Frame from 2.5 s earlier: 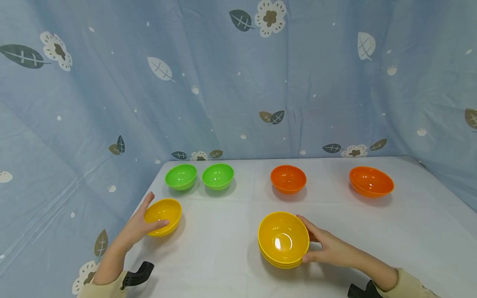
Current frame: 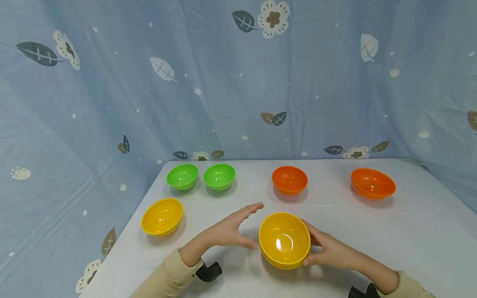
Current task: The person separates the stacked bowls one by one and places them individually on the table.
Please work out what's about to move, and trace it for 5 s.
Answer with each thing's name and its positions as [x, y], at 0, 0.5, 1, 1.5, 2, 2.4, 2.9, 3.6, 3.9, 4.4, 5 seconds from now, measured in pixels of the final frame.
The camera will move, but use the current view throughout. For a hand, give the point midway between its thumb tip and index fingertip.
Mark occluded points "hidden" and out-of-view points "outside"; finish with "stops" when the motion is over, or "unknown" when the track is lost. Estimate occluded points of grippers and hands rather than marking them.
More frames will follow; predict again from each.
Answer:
yellow plastic bowl: [285, 238] [285, 238] [285, 237] [284, 238] [284, 238] [284, 237] [281, 234] [259, 219] [251, 217] [238, 216] [226, 218]
left hand: [259, 227] [270, 236] [273, 236] [273, 237] [273, 237] [273, 236] [269, 232] [248, 220] [240, 218] [227, 218] [215, 219]

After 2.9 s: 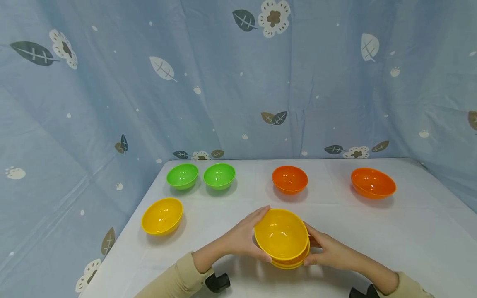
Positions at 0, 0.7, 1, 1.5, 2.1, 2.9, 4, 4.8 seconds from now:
yellow plastic bowl: [281, 234] [260, 219] [251, 217] [238, 216] [226, 218] [214, 218] [208, 221] [208, 221]
left hand: [269, 233] [248, 220] [240, 218] [227, 218] [215, 219] [204, 220] [197, 226] [195, 225]

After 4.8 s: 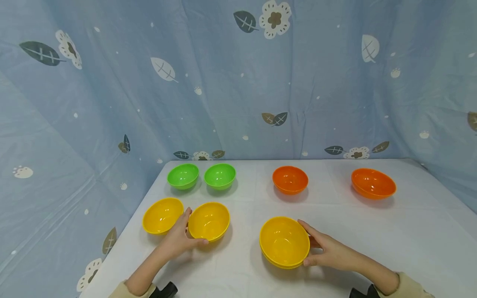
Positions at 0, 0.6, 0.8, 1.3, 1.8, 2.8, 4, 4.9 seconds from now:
yellow plastic bowl: [285, 242] [285, 242] [285, 242] [285, 242] [284, 241] [284, 242] [294, 234] [307, 221]
yellow plastic bowl: [285, 268] [285, 268] [285, 268] [285, 268] [285, 268] [285, 267] [293, 258] [290, 243]
left hand: [196, 225] [207, 218] [212, 217] [229, 219] [246, 226] [271, 242] [282, 237] [279, 234]
right hand: [299, 241] [295, 241] [295, 241] [293, 241] [291, 240] [290, 242] [299, 235] [314, 222]

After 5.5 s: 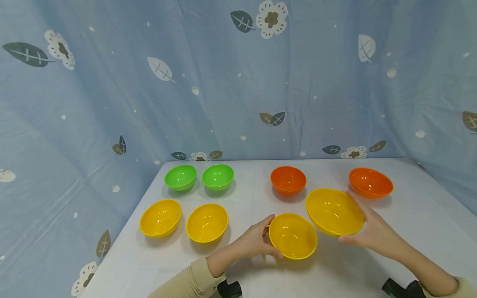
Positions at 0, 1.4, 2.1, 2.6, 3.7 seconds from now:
yellow plastic bowl: [335, 213] [384, 219] [392, 226] [393, 229] [397, 233]
right hand: [343, 214] [395, 220] [405, 226] [405, 230] [407, 238]

